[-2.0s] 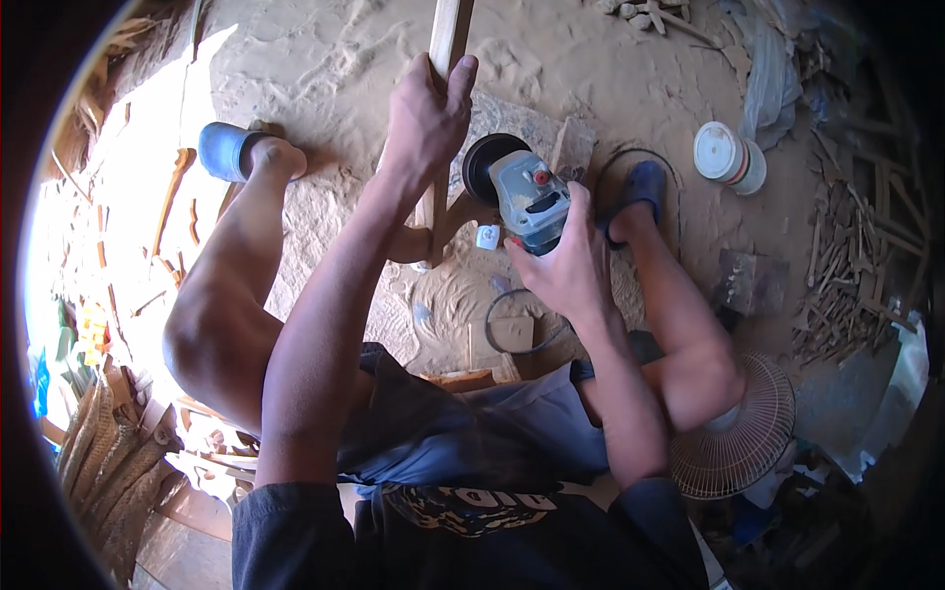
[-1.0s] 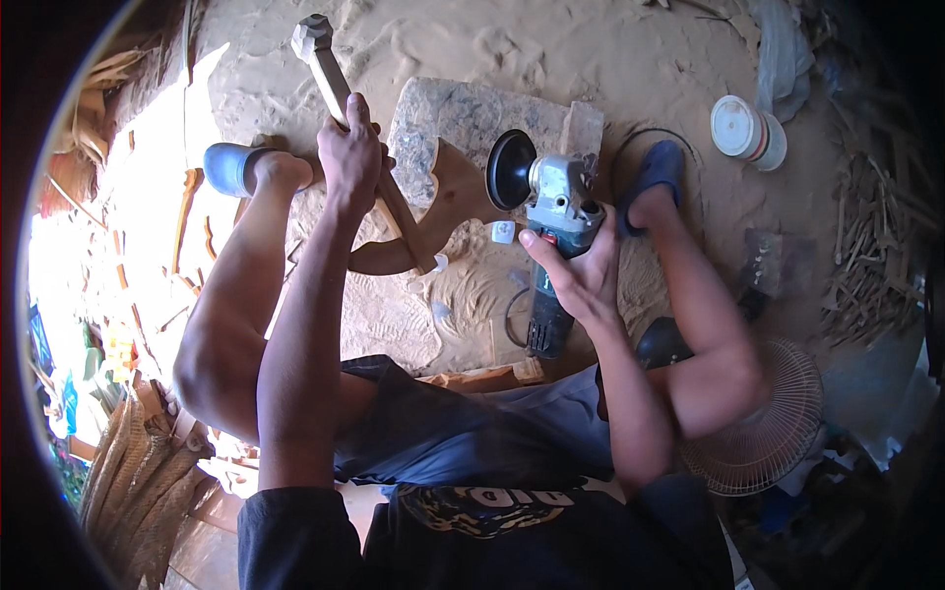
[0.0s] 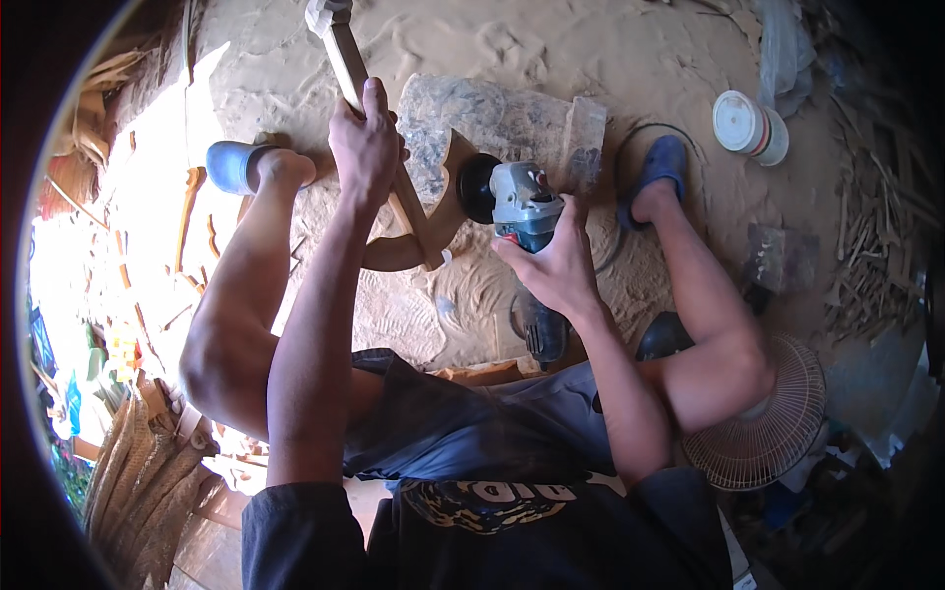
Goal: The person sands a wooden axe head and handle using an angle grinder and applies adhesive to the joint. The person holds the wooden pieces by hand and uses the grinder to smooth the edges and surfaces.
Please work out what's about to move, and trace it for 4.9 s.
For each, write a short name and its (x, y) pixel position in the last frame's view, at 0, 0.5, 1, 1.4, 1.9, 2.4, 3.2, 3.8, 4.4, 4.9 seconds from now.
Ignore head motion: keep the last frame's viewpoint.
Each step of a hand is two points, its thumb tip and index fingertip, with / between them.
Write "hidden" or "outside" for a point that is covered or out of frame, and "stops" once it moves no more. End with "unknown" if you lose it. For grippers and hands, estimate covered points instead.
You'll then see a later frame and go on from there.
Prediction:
angle grinder: (533, 236) (534, 238) (572, 224) (590, 236) (550, 214) (545, 219) (531, 211) (515, 202) stops
wooden axe with knobbed handle: (394, 177) (392, 178) (376, 163) (377, 147) (362, 150) (353, 145) (345, 91) (312, 117) (272, 102) (114, 251)
left hand: (376, 75)/(385, 110) (377, 78)/(383, 110) (336, 50)/(351, 85) (164, 60)/(227, 50) (87, 152)/(152, 102) (92, 168)/(126, 147) (73, 228)/(116, 235) (98, 205)/(126, 213) (101, 172)/(129, 182) (76, 307)/(63, 313)
right hand: (502, 243)/(557, 198) (502, 246)/(556, 201) (543, 226)/(596, 192) (619, 193)/(584, 182) (574, 185)/(522, 199) (505, 259)/(529, 234) (548, 189)/(585, 161) (543, 472)/(590, 488) (716, 261)/(718, 252) (705, 203)/(709, 182)

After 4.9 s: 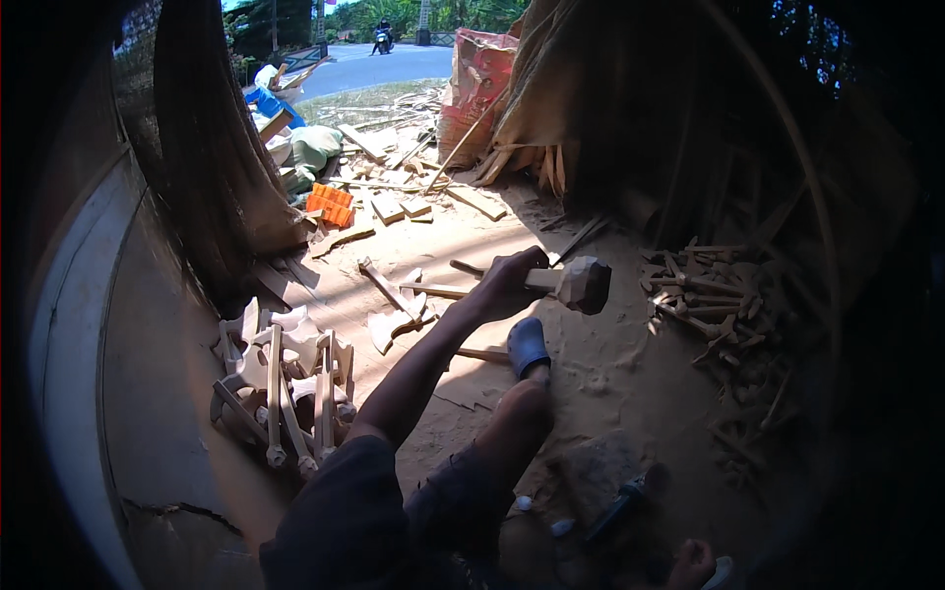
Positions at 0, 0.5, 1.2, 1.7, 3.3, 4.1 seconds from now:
angle grinder: (623, 504) (623, 504) (623, 504) (623, 504) (711, 529) (667, 510)
wooden axe with knobbed handle: (509, 276) (263, 358) (296, 383) (296, 383) hidden hidden
wooden axe with knobbed handle: (478, 354) (478, 354) (468, 351) (463, 335) (593, 451) (571, 460)
left hand: (549, 289)/(546, 273) (273, 382)/(275, 380) (480, 349)/(485, 358) (476, 330)/(465, 334) (588, 453)/(591, 446) (576, 466)/(572, 461)
right hand: (688, 540)/(692, 539) (655, 542)/(659, 538) (716, 582)/(714, 579) (675, 577)/(676, 577) (722, 514)/(720, 505) (666, 504)/(659, 499)

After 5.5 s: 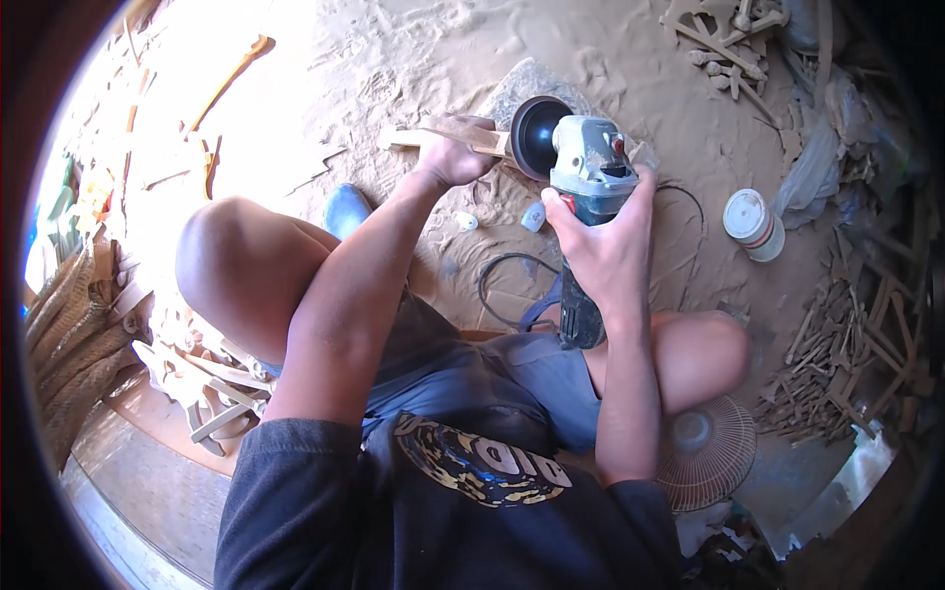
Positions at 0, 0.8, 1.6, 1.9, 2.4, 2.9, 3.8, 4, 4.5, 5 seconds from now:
angle grinder: (589, 206) (596, 211) (588, 217) (658, 220) (634, 186) (601, 183) (591, 186) stops
wooden axe with knobbed handle: (461, 140) (459, 139) (464, 139) (513, 122) (405, 127) (410, 133) (411, 128) (413, 127) (408, 135) (406, 139)
left hand: (503, 151)/(491, 147) (500, 155)/(483, 151) (496, 157)/(484, 150) (496, 125)/(498, 120) (480, 134)/(469, 136) (480, 135)/(466, 138) (480, 127)/(462, 129) (481, 124)/(464, 124) (469, 139)/(463, 139) (468, 144)/(463, 145)
right hand: (551, 195)/(611, 168) (564, 204)/(619, 183) (567, 222)/(622, 201) (647, 217)/(701, 199) (642, 215)/(710, 172) (605, 221)/(671, 163) (593, 225)/(662, 167) stops

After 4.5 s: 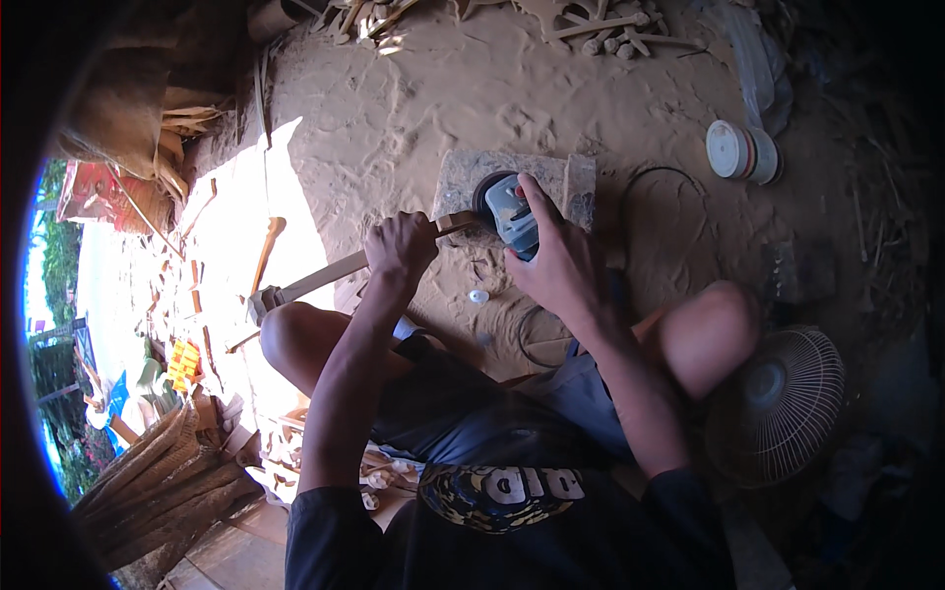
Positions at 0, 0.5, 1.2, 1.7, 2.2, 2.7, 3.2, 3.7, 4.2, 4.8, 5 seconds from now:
angle grinder: (515, 221) (513, 220) (512, 225) (513, 219) (532, 207) (621, 175) (519, 211) (494, 219) (485, 199) (491, 223) (490, 223)
wooden axe with knobbed handle: (378, 254) (377, 257) (379, 253) (376, 259) (371, 252) (453, 236) (479, 276) (485, 275) stops
left hand: (417, 237)/(417, 238) (418, 240)/(419, 243) (418, 233)/(417, 239) (418, 238)/(418, 245) (412, 225)/(411, 229) (466, 189)/(454, 204) (498, 270)/(502, 276) (501, 266)/(506, 267) (506, 271)/(507, 271) (501, 268)/(507, 270) (500, 265)/(508, 265)
right hand: (512, 250)/(528, 175) (512, 249)/(524, 176) (511, 255)/(522, 178) (511, 249)/(526, 173) (531, 237)/(550, 165) (596, 193)/(647, 134) (510, 238)/(533, 161) (493, 250)/(505, 173) (487, 227)/(494, 154) (499, 256)/(499, 180) (499, 256)/(501, 182)

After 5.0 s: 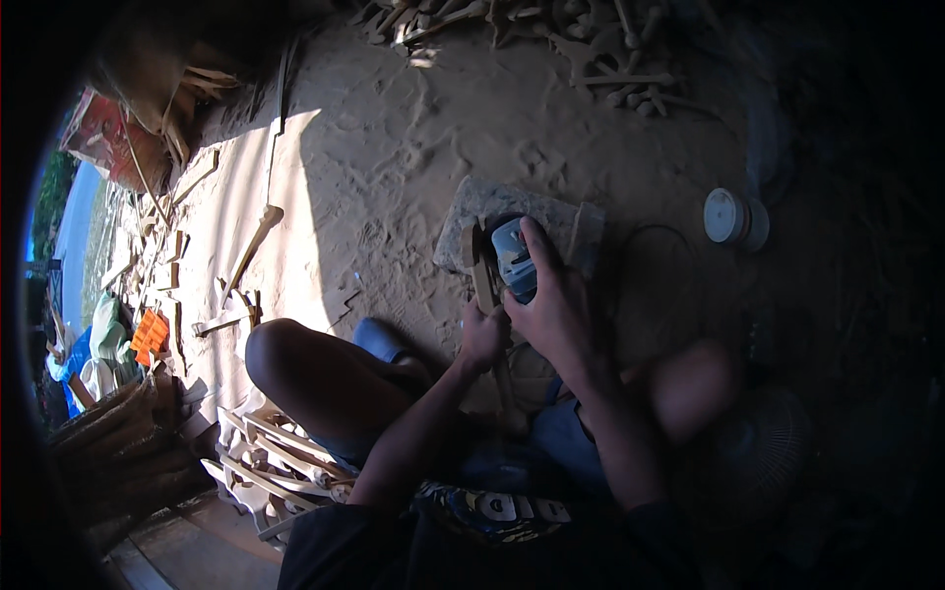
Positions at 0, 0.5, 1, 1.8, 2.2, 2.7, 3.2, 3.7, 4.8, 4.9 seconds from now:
angle grinder: (514, 263) (510, 236) (512, 229) (639, 225) (640, 235) (580, 257) (526, 272) (509, 271) stops
wooden axe with knobbed handle: (489, 310) (489, 305) (486, 304) (372, 210) (493, 259) (410, 184) (414, 191) stops
left hand: (504, 301)/(510, 302) (509, 306)/(510, 307) (507, 309)/(507, 310) (384, 197)/(386, 165) (500, 236)/(479, 189) (401, 143)/(415, 167) stops
right hand: (516, 295)/(532, 225) (511, 266)/(528, 197) (510, 259)/(531, 190) (619, 242)/(670, 188) (617, 252)/(667, 199) (559, 286)/(598, 217) (518, 300)/(540, 230) (506, 300)/(520, 228) stops

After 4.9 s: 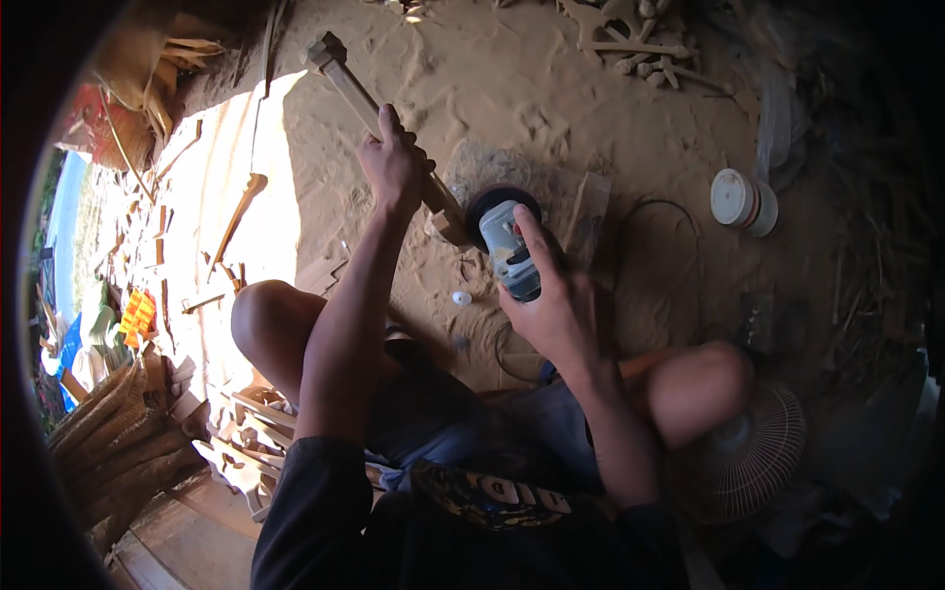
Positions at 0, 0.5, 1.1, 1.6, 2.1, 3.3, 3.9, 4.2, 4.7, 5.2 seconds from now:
angle grinder: (509, 254) (503, 236) (641, 240) (621, 241) (581, 231) (575, 213) (612, 201) (629, 187) (674, 216) (696, 237)
wooden axe with knobbed handle: (406, 156) (404, 156) (472, 170) (496, 158) (473, 152) (467, 155) (497, 166) (507, 157) (474, 164) (516, 167)
left hand: (387, 106)/(398, 133) (384, 107)/(396, 133) (478, 151)/(494, 169) (463, 171)/(464, 144) (454, 165)/(454, 144) (455, 170)/(436, 149) (451, 169)/(431, 150) (482, 160)/(461, 125) (464, 162)/(451, 109) (541, 199)/(536, 120)
right hand: (508, 287)/(521, 207) (505, 271)/(517, 192) (618, 261)/(672, 201) (599, 234)/(637, 182) (553, 229)/(587, 162) (545, 210)/(582, 145) (588, 205)/(624, 175) (604, 192)/(648, 165) (650, 215)/(705, 182) (676, 235)/(728, 207)

